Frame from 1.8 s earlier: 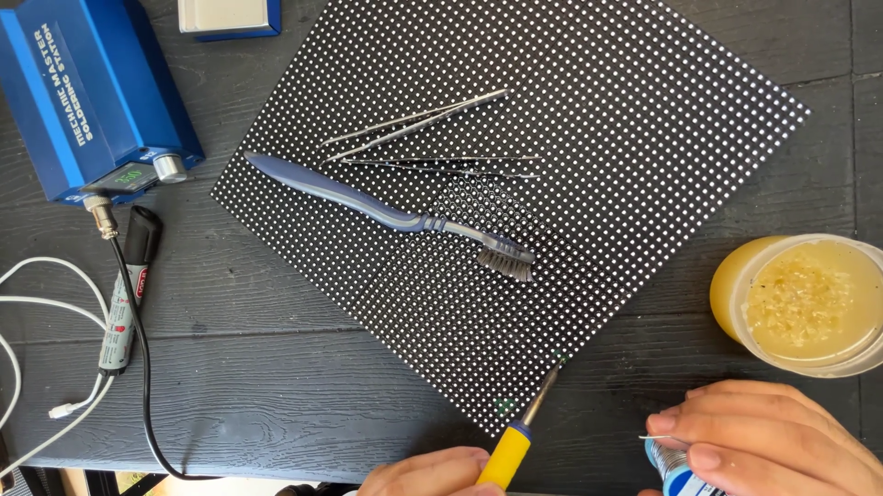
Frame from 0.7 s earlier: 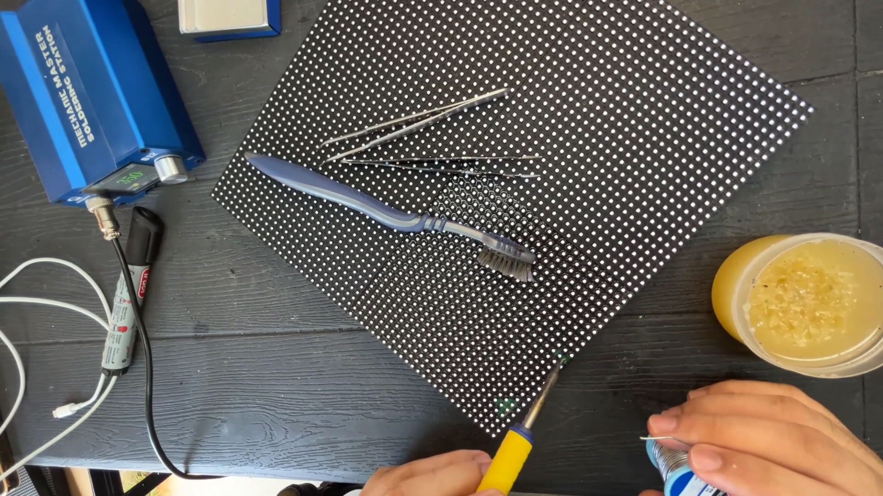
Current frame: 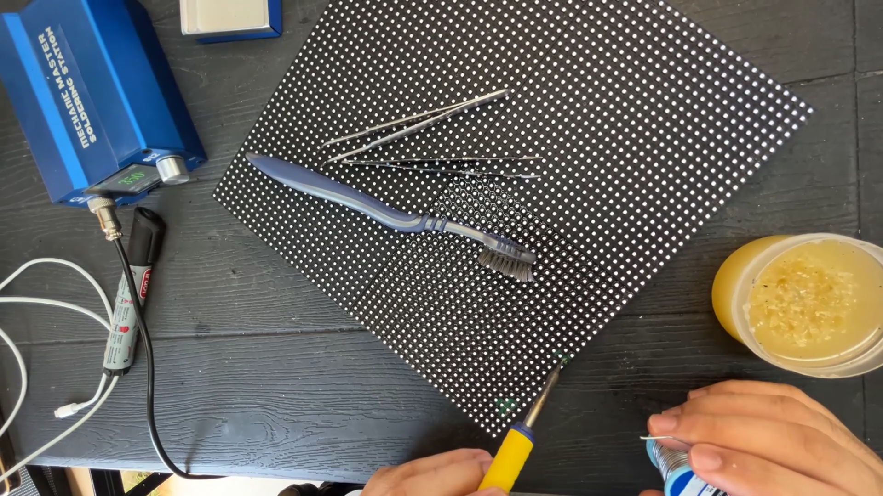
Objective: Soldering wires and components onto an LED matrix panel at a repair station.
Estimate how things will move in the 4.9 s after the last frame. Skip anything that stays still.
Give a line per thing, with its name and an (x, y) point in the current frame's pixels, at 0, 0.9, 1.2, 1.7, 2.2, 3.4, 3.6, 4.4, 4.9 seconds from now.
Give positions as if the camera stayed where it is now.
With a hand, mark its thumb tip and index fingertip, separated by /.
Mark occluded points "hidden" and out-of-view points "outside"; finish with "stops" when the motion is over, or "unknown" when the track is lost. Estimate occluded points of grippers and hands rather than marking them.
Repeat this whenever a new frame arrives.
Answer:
left hand: (504, 485)/(479, 485) (503, 494)/(499, 489) outside/(502, 492) outside/(502, 490) (498, 495)/(499, 490) (504, 490)/(488, 484) stops
right hand: (713, 494)/(695, 447) outside/(695, 445) outside/(695, 446) outside/(694, 445) outside/(695, 447) outside/(695, 444) outside/(694, 443) outside/(694, 444) outside/(693, 445)

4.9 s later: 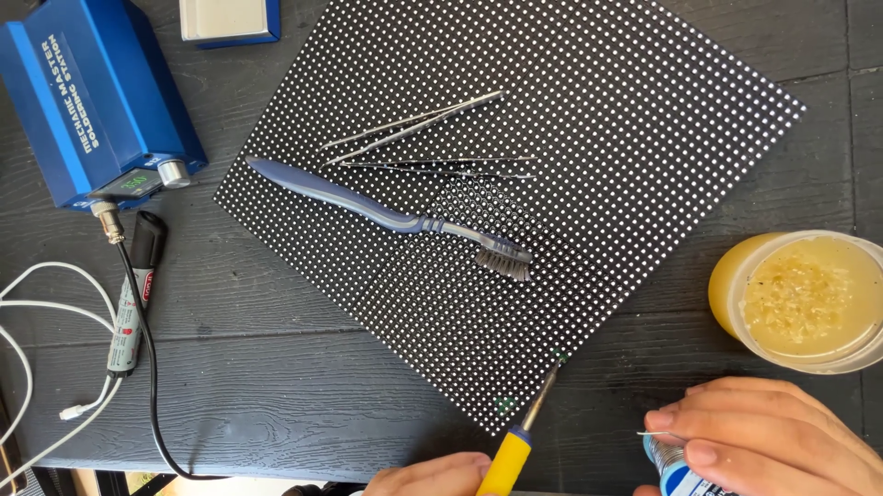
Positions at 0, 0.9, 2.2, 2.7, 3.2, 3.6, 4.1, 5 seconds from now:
yellow and blue soldering iron: (513, 446) (514, 444) (515, 444) (515, 444) (511, 444) (515, 443) (497, 479) outside
blue solder wire spool: (680, 468) (682, 468) (683, 469) (684, 469) (682, 468) (681, 468) (685, 472) outside
left hand: (499, 486)/(485, 485) (499, 493)/(485, 476) outside/(489, 468) (501, 495)/(489, 465) (497, 489)/(484, 472) (500, 493)/(490, 470) outside/(463, 482) outside/(394, 482)
right hand: outside/(689, 442) outside/(689, 441) outside/(694, 444) outside/(691, 442) outside/(692, 442) outside/(691, 444) outside/(686, 441) outside/(718, 487)

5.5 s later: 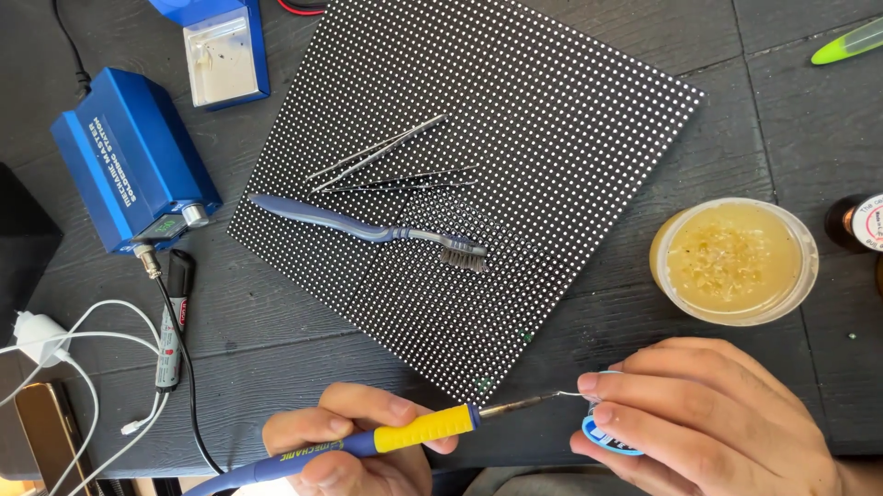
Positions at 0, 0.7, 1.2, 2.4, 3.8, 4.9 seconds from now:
yellow and blue soldering iron: (393, 437) (414, 446) (445, 426) (456, 430) (458, 435) (462, 436)
left hand: (314, 473)/(339, 426) (383, 488)/(377, 450) (420, 472)/(436, 447) (449, 465)/(447, 448) (456, 467)/(451, 454) (463, 470)/(457, 458)
right hand: (575, 437)/(602, 405) (563, 427)/(595, 395) (573, 445)/(599, 388) (573, 457)/(597, 393) stops

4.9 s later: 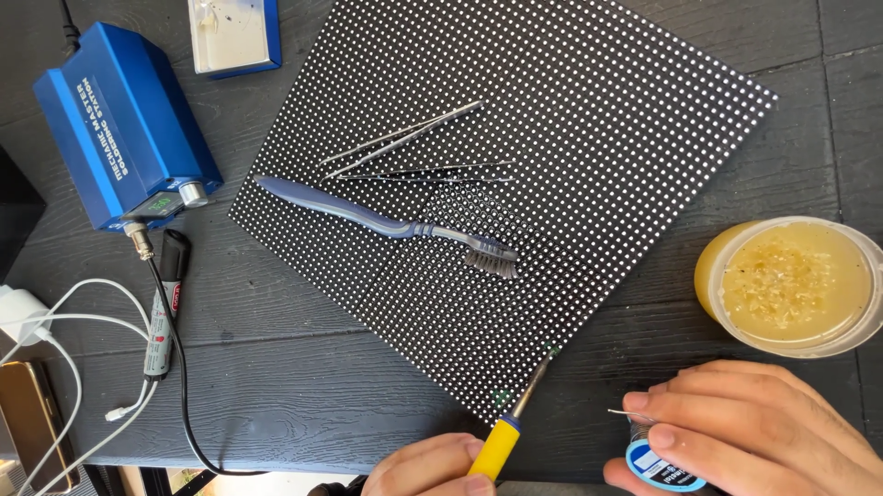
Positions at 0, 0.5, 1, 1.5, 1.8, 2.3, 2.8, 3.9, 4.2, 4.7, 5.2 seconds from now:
yellow and blue soldering iron: (491, 455) (491, 455) (423, 444) (424, 439) (403, 451) (351, 445) outside outside outside outside outside
blue solder wire spool: (661, 456) (661, 456) (664, 451) (667, 435) (658, 401) (634, 371) (657, 382) (657, 382) (657, 382) (656, 393) (759, 349)
black LED matrix panel: (490, 175) (490, 175) (490, 175) (490, 175) (490, 175) (490, 175) (490, 175) (490, 175) (490, 175) (490, 175) (473, 188)
left hand: (491, 492)/(487, 479) (492, 491)/(487, 479) (407, 481)/(396, 461) (342, 491)/(330, 470) outside/(317, 493) outside unknown
right hand: (613, 484)/(658, 426) (617, 485)/(657, 424) (616, 481)/(654, 411) (616, 469)/(649, 408) (605, 435)/(623, 400) outside unknown

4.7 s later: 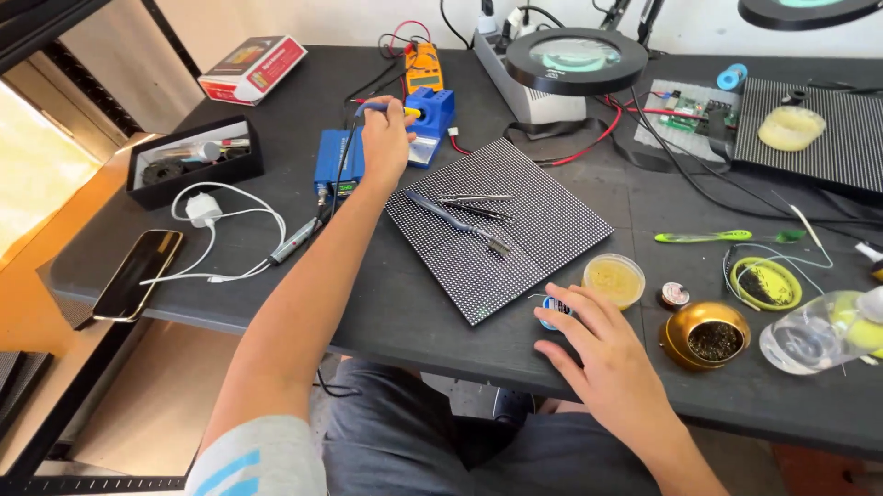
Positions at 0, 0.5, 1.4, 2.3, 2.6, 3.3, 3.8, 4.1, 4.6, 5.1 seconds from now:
yellow and blue soldering iron: (392, 109) (416, 124) stops
blue solder wire spool: (555, 311) (599, 310) (657, 301) stops
black LED matrix panel: (495, 223) (499, 222) (533, 228) stops
straight silver tweezers: (476, 197) (476, 197) (528, 214) (518, 174) (532, 178) (531, 182) (526, 211) (543, 233) (554, 245) (540, 257)
left hand: (394, 102)/(394, 102) (459, 174)/(434, 165) (520, 209)/(508, 213) (526, 179)/(523, 176) (538, 182)/(542, 171) (538, 188)/(556, 171) (551, 205)/(522, 209) (568, 237)/(521, 219) (557, 235)/(532, 228) (547, 249)/(528, 237)
right hand: (541, 345)/(539, 315) (583, 315)/(585, 305) (620, 301)/(623, 297) (653, 298)/(664, 297) (643, 327)/(677, 345) outside outside (678, 411)/(677, 395) (621, 338)/(621, 355) (610, 315)/(614, 320)

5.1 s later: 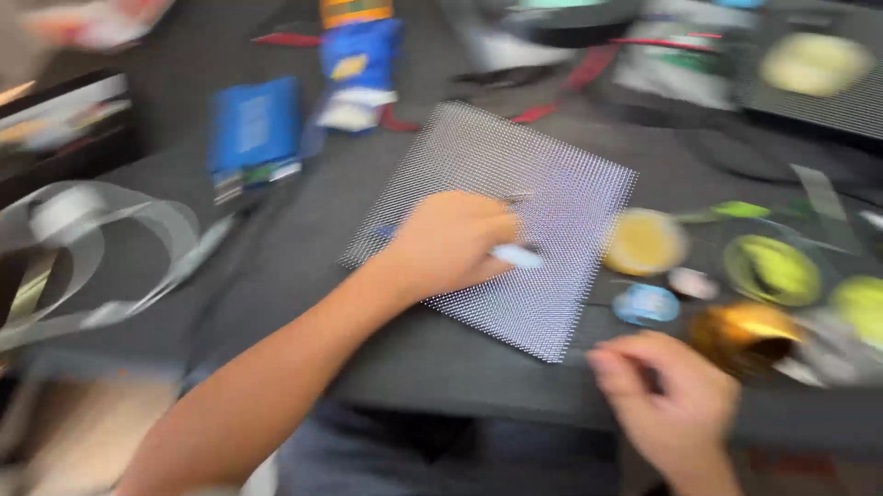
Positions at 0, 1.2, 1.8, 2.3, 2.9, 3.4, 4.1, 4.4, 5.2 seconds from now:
straight silver tweezers: (510, 254) (516, 261) (501, 263) (499, 260) (502, 274) (561, 325) (576, 328) (579, 327) (585, 327)
black strip of LED component tape: hidden hidden outside outside (612, 275) (569, 244) (574, 255) (574, 256) (567, 263)
left hand: (519, 262)/(494, 247) (550, 244)/(528, 240) (532, 253)/(511, 251) (536, 248)/(517, 249) (531, 242)/(555, 215) (592, 308)/(587, 288) (602, 303)/(598, 288) (580, 286)/(592, 290) (581, 290)/(591, 293)
right hand: (599, 355)/(602, 358) outside outside outside (636, 351)/(632, 349) (603, 314)/(603, 307) (613, 316)/(616, 307) (614, 315)/(615, 308) (624, 315)/(620, 314)

